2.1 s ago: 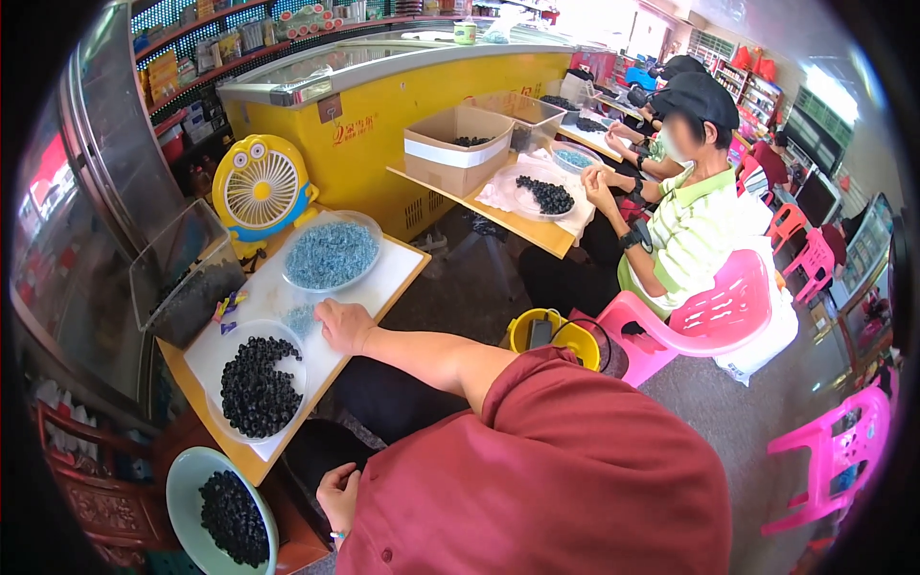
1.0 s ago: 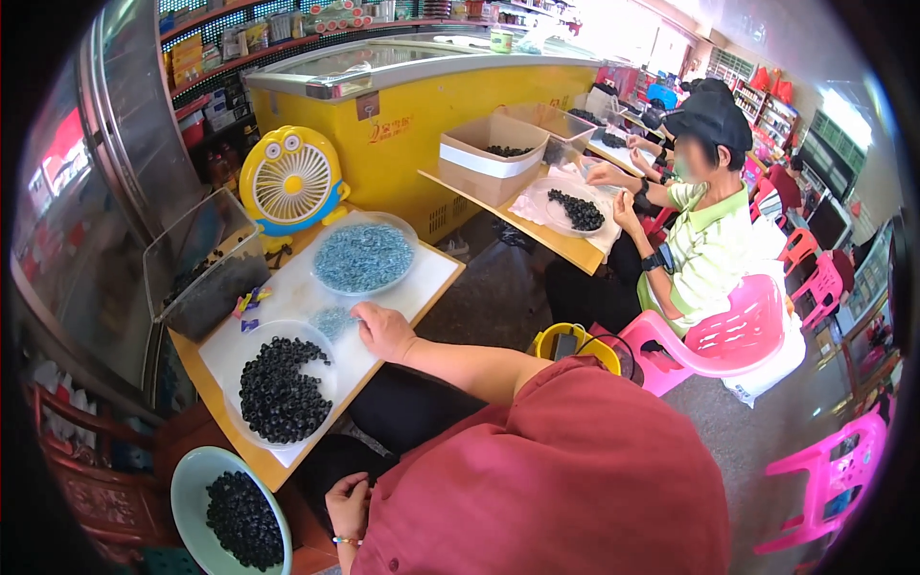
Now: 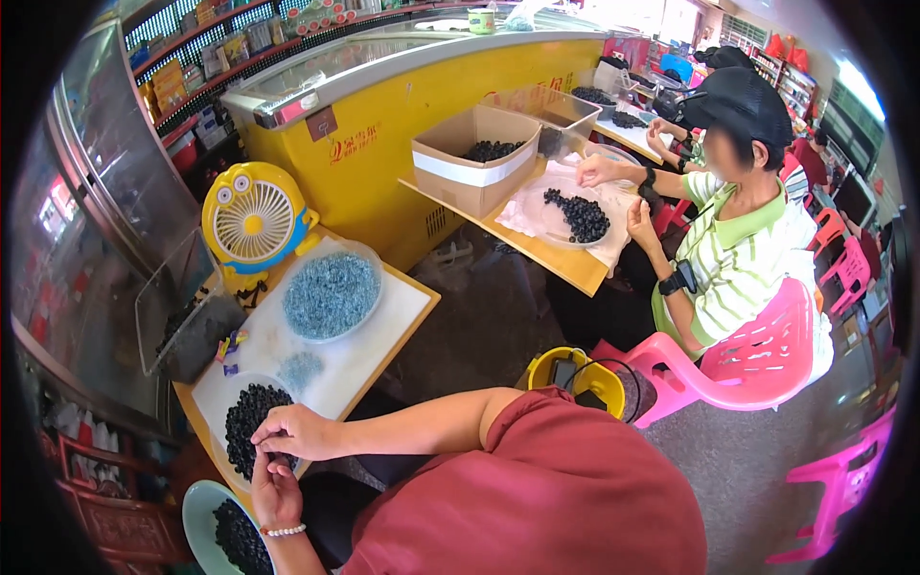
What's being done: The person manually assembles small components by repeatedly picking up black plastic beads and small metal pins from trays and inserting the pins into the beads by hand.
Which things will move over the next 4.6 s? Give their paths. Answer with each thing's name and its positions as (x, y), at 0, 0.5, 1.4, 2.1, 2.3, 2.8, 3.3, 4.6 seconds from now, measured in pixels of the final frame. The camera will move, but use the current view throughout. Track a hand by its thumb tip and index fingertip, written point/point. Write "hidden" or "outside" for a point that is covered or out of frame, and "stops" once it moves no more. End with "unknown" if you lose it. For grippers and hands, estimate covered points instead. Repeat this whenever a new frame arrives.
black plastic bead: (286, 476) (279, 474) (272, 448) (265, 431) (265, 431) (266, 427) (269, 427) hidden
right hand: (272, 443)/(264, 438) (267, 456)/(266, 453) (272, 433)/(264, 432) (269, 425)/(270, 422) (270, 422)/(268, 418) (267, 420)/(263, 416) (270, 421)/(268, 418) (283, 402)/(280, 399)

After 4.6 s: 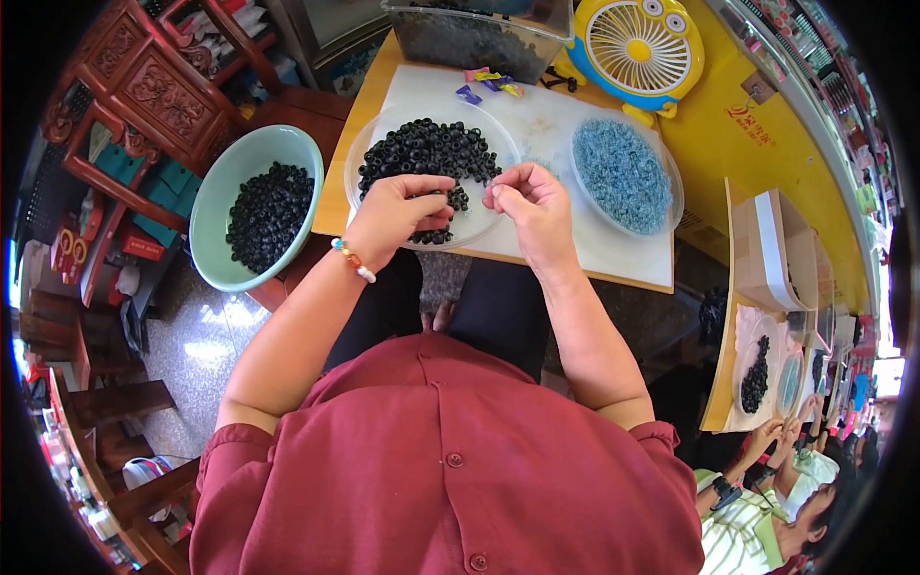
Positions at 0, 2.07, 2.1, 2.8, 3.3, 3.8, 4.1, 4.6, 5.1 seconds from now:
black plastic bead: hidden (432, 270) (431, 272) (403, 257) (398, 236) (416, 224) (429, 227) stops
left hand: (449, 196)/(456, 186) (430, 280)/(438, 257) (429, 283)/(438, 261) (397, 260)/(405, 242) (389, 239)/(398, 219) (405, 226)/(416, 208) (414, 225)/(427, 209) stops
right hand: (502, 184)/(504, 179) (458, 264)/(457, 258) (456, 269)/(457, 262) (482, 183)/(484, 182) (471, 187)/(477, 191) (448, 192)/(441, 190) (449, 205)/(441, 204) (448, 211)/(446, 206) (442, 222)/(443, 217)

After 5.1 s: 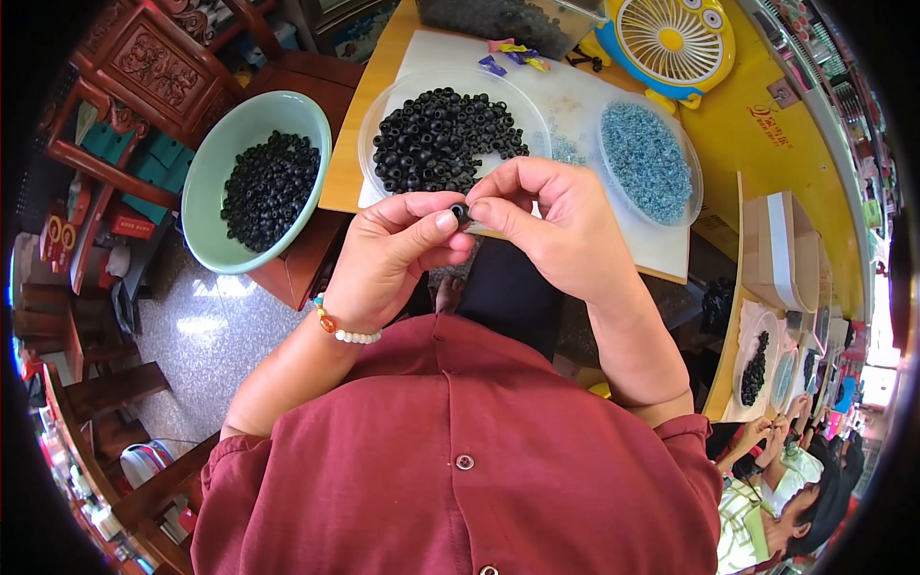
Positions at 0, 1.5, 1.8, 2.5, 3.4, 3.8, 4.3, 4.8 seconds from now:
black plastic bead: hidden hidden hidden (460, 178) (462, 201) (467, 214) (464, 257) (439, 214)
left hand: (444, 213)/(458, 194) (275, 175)/(272, 156) (371, 181)/(372, 167) (462, 187)/(458, 177) (445, 195)/(471, 185) (452, 211)/(469, 197) (454, 252)/(467, 243) (428, 213)/(440, 205)
right hand: (483, 206)/(480, 200) (527, 198)/(524, 192) (506, 198)/(517, 196) (506, 174)/(502, 169) (502, 210)/(506, 196) (496, 217)/(502, 212) (479, 255)/(480, 238) (499, 171)/(495, 168)

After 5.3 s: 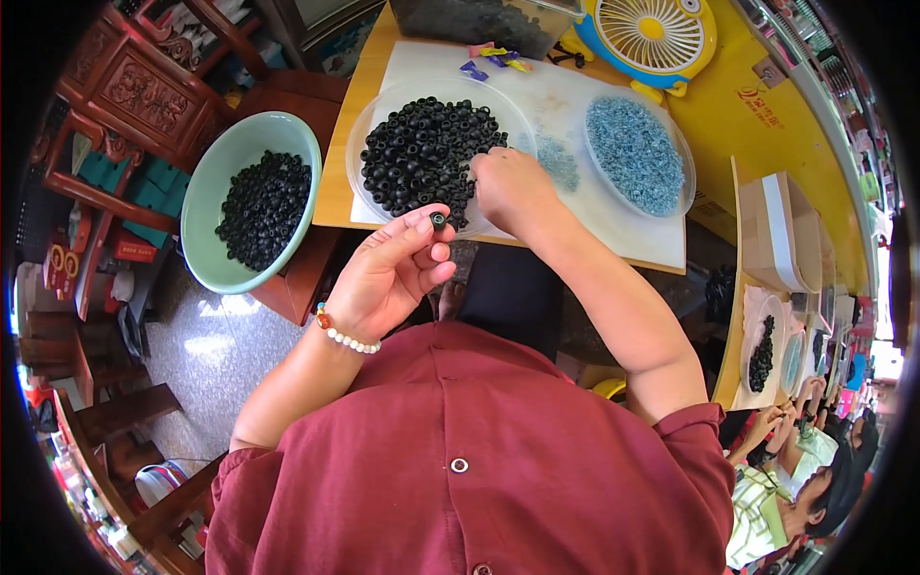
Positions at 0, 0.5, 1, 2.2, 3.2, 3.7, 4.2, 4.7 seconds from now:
black plastic bead: (437, 220) (439, 215) (453, 224) (453, 247) (451, 281) (452, 277) (322, 191) hidden
small black plastic insert: hidden (476, 189) (465, 224) (473, 245) hidden hidden hidden hidden
left hand: (423, 218)/(445, 206) (424, 214)/(443, 201) (435, 225)/(452, 207) (440, 248)/(455, 227) (455, 287)/(460, 264) (455, 288)/(462, 259) (324, 204)/(322, 184) (395, 205)/(395, 192)
right hand: (491, 180)/(490, 176) (488, 186)/(474, 176) (477, 226)/(467, 208) (495, 233)/(481, 226) (482, 273)/(466, 276) (474, 272)/(449, 272) (499, 190)/(492, 180) (462, 164)/(458, 162)

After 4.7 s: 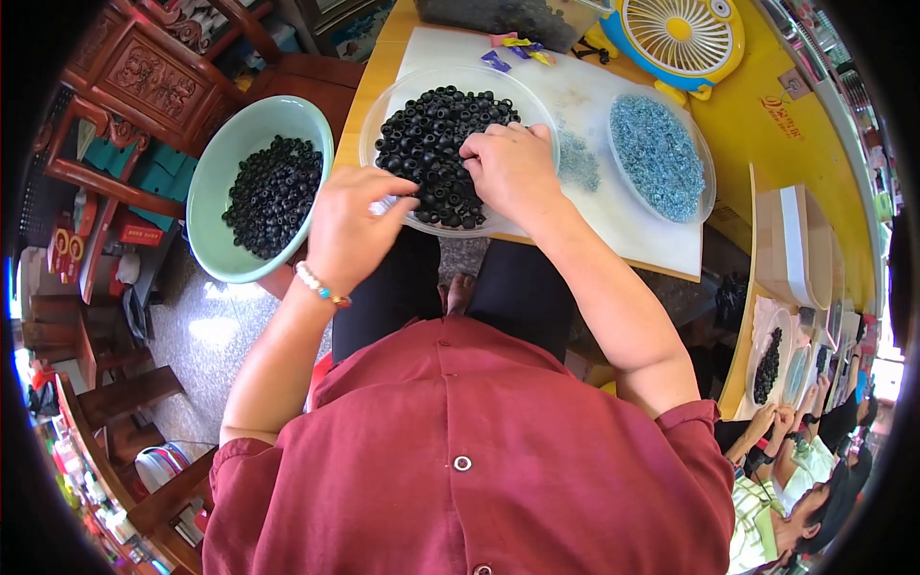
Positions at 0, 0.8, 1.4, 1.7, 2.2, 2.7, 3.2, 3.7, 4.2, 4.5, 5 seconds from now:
black plastic bead: hidden hidden (428, 171) (438, 166) (430, 164) (452, 188) (447, 244) (413, 237) (416, 215) (435, 216) (430, 214)
left hand: (407, 198)/(408, 184) (444, 193)/(444, 178) (425, 169)/(433, 155) (431, 165)/(439, 149) (424, 161)/(434, 148) (434, 186)/(454, 176) (438, 240)/(450, 228) (399, 233)/(421, 222) (399, 215)/(422, 196) (417, 216)/(440, 200) (413, 215)/(436, 200)
right hand: (478, 156)/(474, 154) (485, 160)/(485, 158) (482, 160)/(484, 156) (457, 177)/(452, 169) (474, 175)/(472, 168) (472, 188)/(465, 172) (464, 247)/(465, 235) (518, 165)/(512, 163) (512, 157)/(513, 159) (508, 165)/(506, 169) (520, 171)/(517, 169)

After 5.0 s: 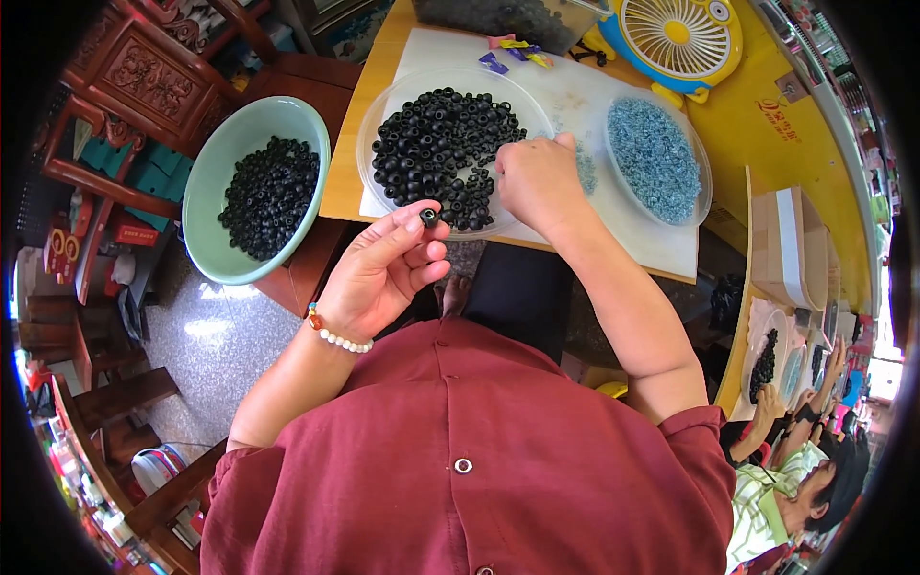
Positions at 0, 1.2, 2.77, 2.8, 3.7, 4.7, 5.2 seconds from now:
black plastic bead: (428, 217) (446, 234) hidden hidden hidden hidden hidden
left hand: (411, 218)/(435, 203) (429, 237)/(446, 216) (446, 260)/(438, 226) (445, 259)/(437, 225) (450, 223)/(453, 216) (471, 210)/(474, 200) (436, 156)/(442, 146)
right hand: (517, 174)/(515, 172) (471, 230)/(463, 214) (465, 265)/(465, 249) (463, 265)/(462, 248) (555, 201)/(558, 191) (517, 189)/(514, 192) (517, 174)/(517, 181)

